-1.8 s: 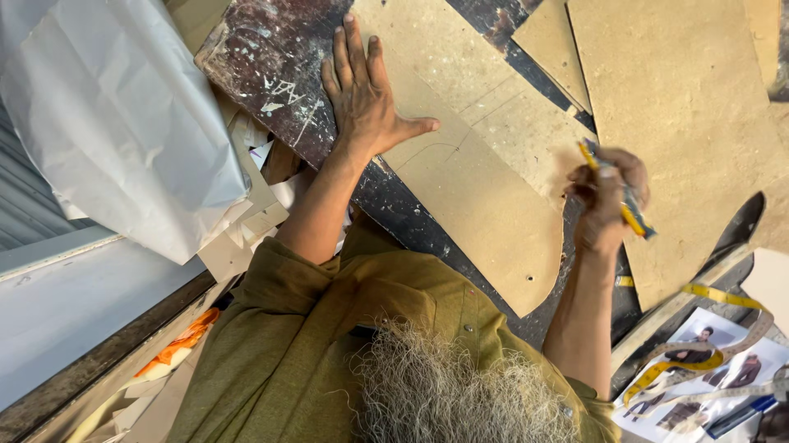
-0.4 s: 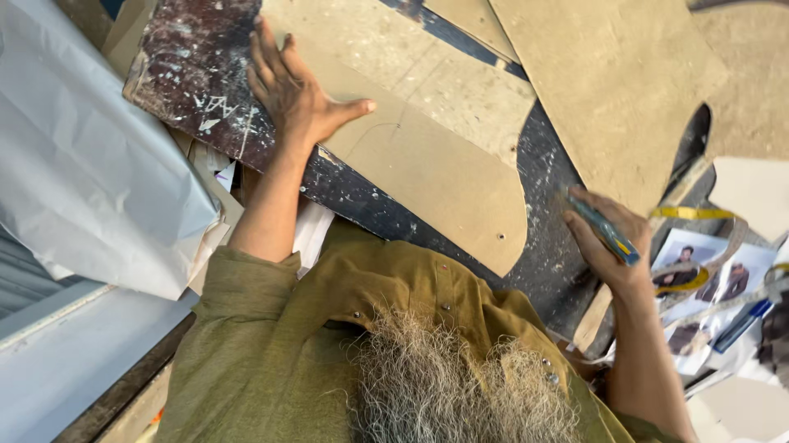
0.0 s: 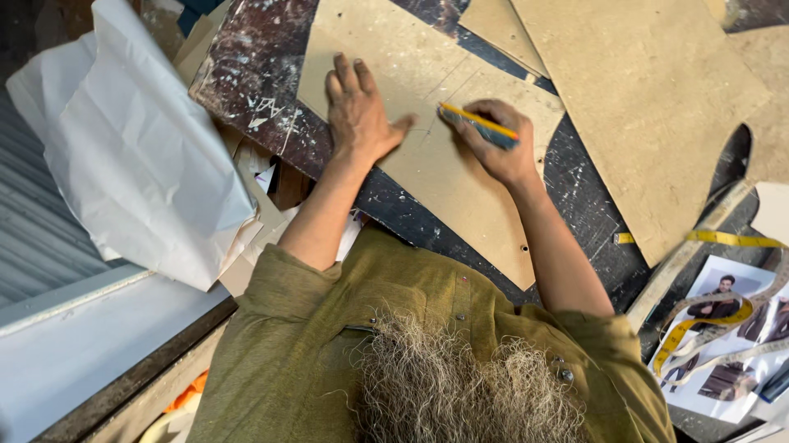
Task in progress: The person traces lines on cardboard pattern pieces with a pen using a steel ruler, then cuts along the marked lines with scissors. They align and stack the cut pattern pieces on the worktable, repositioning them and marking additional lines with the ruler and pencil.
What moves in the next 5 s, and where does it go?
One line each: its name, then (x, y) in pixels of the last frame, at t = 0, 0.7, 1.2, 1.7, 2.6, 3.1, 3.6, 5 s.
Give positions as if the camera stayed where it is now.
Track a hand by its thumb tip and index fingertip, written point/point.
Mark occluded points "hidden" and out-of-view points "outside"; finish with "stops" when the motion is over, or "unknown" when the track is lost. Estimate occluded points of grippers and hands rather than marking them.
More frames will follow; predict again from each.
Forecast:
wide cardboard sleeve pattern: (425, 178) (425, 178) (425, 178) (425, 178) (417, 147) outside outside outside
narrow cardboard pattern with drawn lines: (438, 74) (438, 74) (438, 74) (438, 74) (438, 74) (438, 74) (455, 92) (431, 100)
yellow pencil and dark utility knife: (481, 124) (603, 199) (518, 141) (367, 38) (708, 392) (702, 374) (696, 356) hidden
yellow and white measuring tape: (721, 308) (721, 308) (721, 308) (721, 308) (721, 308) (721, 308) (721, 308) (722, 233)
printed sheet of jacket photos: (727, 338) (727, 338) (727, 338) (727, 338) (727, 338) (727, 338) (727, 338) (697, 340)
left hand: (422, 119)/(357, 56) (433, 123)/(360, 55) (438, 130)/(362, 63) (435, 132)/(361, 61) (328, 65)/(293, 32) outside (454, 150)/(460, 104) (308, 128)/(297, 108)
right hand: (469, 127)/(477, 112) (584, 193)/(590, 187) (501, 142)/(507, 131) (356, 47)/(358, 35) (693, 392)/(692, 400) (682, 353)/(678, 358) (672, 348)/(696, 358) (669, 207)/(672, 205)

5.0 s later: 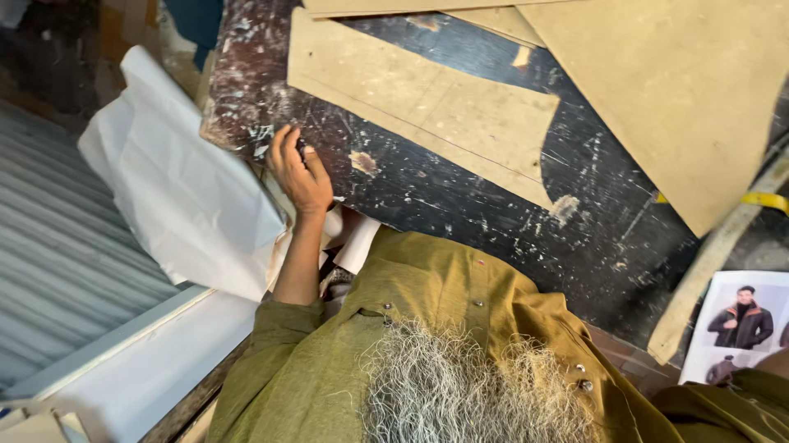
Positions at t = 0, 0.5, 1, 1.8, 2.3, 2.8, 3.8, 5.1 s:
yellow pencil and dark utility knife: hidden hidden hidden (568, 208) (574, 206) (574, 208) (573, 207) (474, 190)
short steel ruler: hidden hidden hidden (484, 166) (484, 164) (484, 165) (504, 177) (504, 178)
yellow and white measuring tape: (764, 201) outside stops
printed sheet of jacket photos: (740, 326) (732, 347) (725, 366) stops
left hand: (307, 146)/(296, 128) (312, 147)/(300, 130) (328, 141)/(319, 124) (415, 141)/(419, 130) (411, 140)/(415, 127) (410, 140)/(413, 128) (440, 135)/(489, 168) (475, 171)/(471, 160)

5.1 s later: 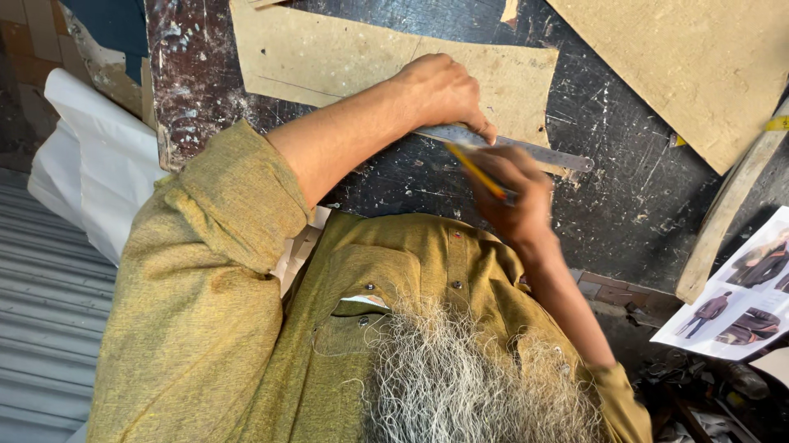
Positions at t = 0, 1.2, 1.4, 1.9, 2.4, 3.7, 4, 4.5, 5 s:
narrow cardboard pattern with drawn lines: (388, 64) (388, 64) (388, 64) (388, 64) (404, 67) (491, 219) (506, 234) (506, 234) (504, 219)
yellow pencil and dark utility knife: (481, 174) (568, 193) (507, 171) (445, 153) (662, 207) outside stops
short steel ruler: (505, 146) (498, 142) (496, 141) (512, 145) (504, 142) (546, 115) (545, 119) (368, 142) (362, 191)
thin flat wooden stick: hidden hidden hidden hidden hidden (759, 176) (759, 176) (759, 176) (772, 186)
left hand: (472, 146)/(465, 132) (471, 148)/(460, 127) (465, 144)/(455, 124) (464, 140)/(461, 128) (446, 125)/(481, 123) (493, 193)/(486, 178) (491, 196)/(484, 192) (404, 206)/(397, 195) (431, 227)/(419, 230)
right hand: (475, 171)/(478, 157) (551, 187)/(556, 184) (491, 173)/(497, 157) (440, 156)/(440, 140) (623, 192)/(644, 175) (738, 244)/outside (767, 255)/outside (731, 200)/(753, 188) (733, 207)/(739, 185)

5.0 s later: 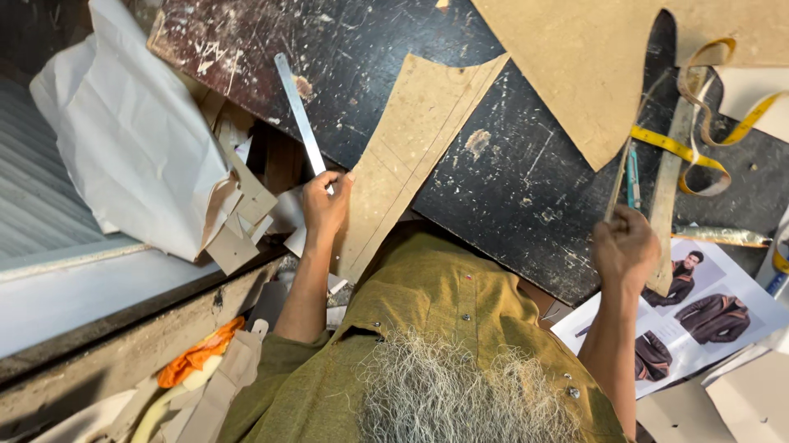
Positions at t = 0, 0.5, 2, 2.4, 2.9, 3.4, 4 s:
narrow cardboard pattern with drawn lines: (401, 150) (388, 130) (419, 126) (422, 133) stops
short steel ruler: (302, 119) (313, 156) (413, 123) (409, 127) (393, 135) (332, 98) (332, 98)
long curved wooden ruler: (668, 178) (668, 178) (675, 147) (764, 361) (730, 318) (587, 148) (446, 132)
teal box cutter: (632, 176) (632, 176) (674, 203) (698, 269) (732, 365) (600, 317) (529, 300)
thin flat wooden stick: (618, 182) (608, 206) (703, 266) stops
yellow and white measuring tape: (697, 141) (697, 141) (697, 141) (752, 178) (765, 233) (683, 248) (634, 248)
left hand: (352, 174)/(343, 180) (372, 175)/(371, 171) (436, 169)/(431, 121) (433, 161)/(418, 124) (406, 144)/(393, 128) (372, 78)/(364, 46) (406, 62)/(378, 18)
right hand: (608, 227)/(615, 210) (574, 245)/(583, 234) (644, 218)/(685, 208) (743, 311)/(740, 309) (701, 344)/(688, 344) (577, 309)/(593, 287) (524, 305)/(531, 274)

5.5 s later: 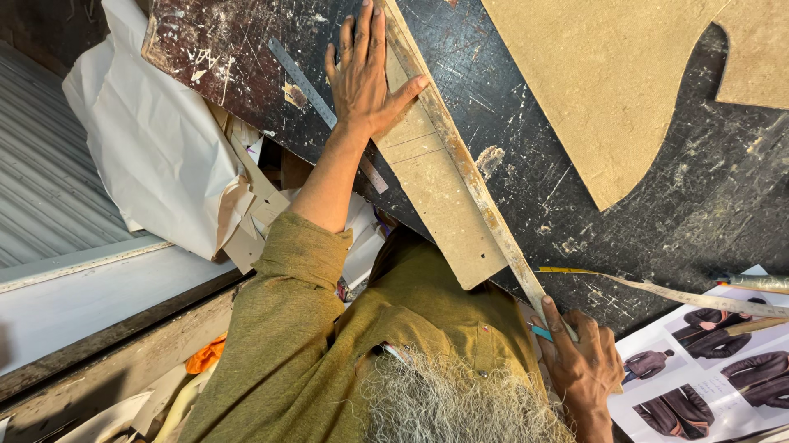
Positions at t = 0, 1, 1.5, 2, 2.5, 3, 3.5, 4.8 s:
long curved wooden ruler: (459, 154) (459, 152) (457, 151) (464, 174) (470, 166) (452, 139) (449, 125) (453, 133)
teal box cutter: (541, 332) (542, 330) (541, 331) (597, 302) (552, 203) (395, 3) hidden (437, 53)
left hand: (429, 87)/(380, 13) (430, 106)/(382, 7) (429, 106)/(383, 6) (425, 105)/outside (429, 101)/(377, 1) (433, 110)/(376, 7) stops
right hand: (538, 335)/(546, 307) (538, 334)/(545, 305) (539, 335)/(545, 306) (593, 303)/(600, 264) (548, 210)/(539, 196) (395, 9)/outside (388, 4)/outside (434, 57)/(426, 32)

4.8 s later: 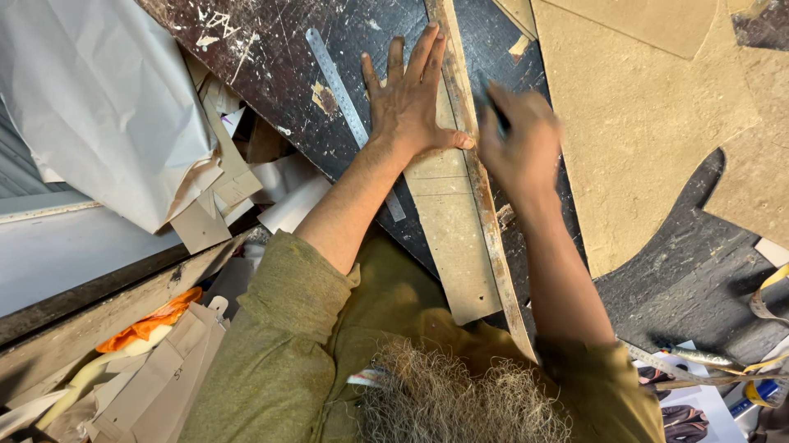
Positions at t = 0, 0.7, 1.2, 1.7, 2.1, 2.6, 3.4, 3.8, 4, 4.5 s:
teal box cutter: (496, 111) hidden hidden (453, 19) hidden hidden hidden hidden hidden (468, 55)
right hand: (492, 112)/(492, 88) (460, 75)/(457, 54) (519, 242)/(509, 227) (456, 39)/(457, 16) (469, 74)/(463, 71) (524, 264)/(515, 257) (457, 45)/(451, 30) (484, 166)/(482, 155) (514, 264)/(507, 244) (469, 67)/(467, 43)

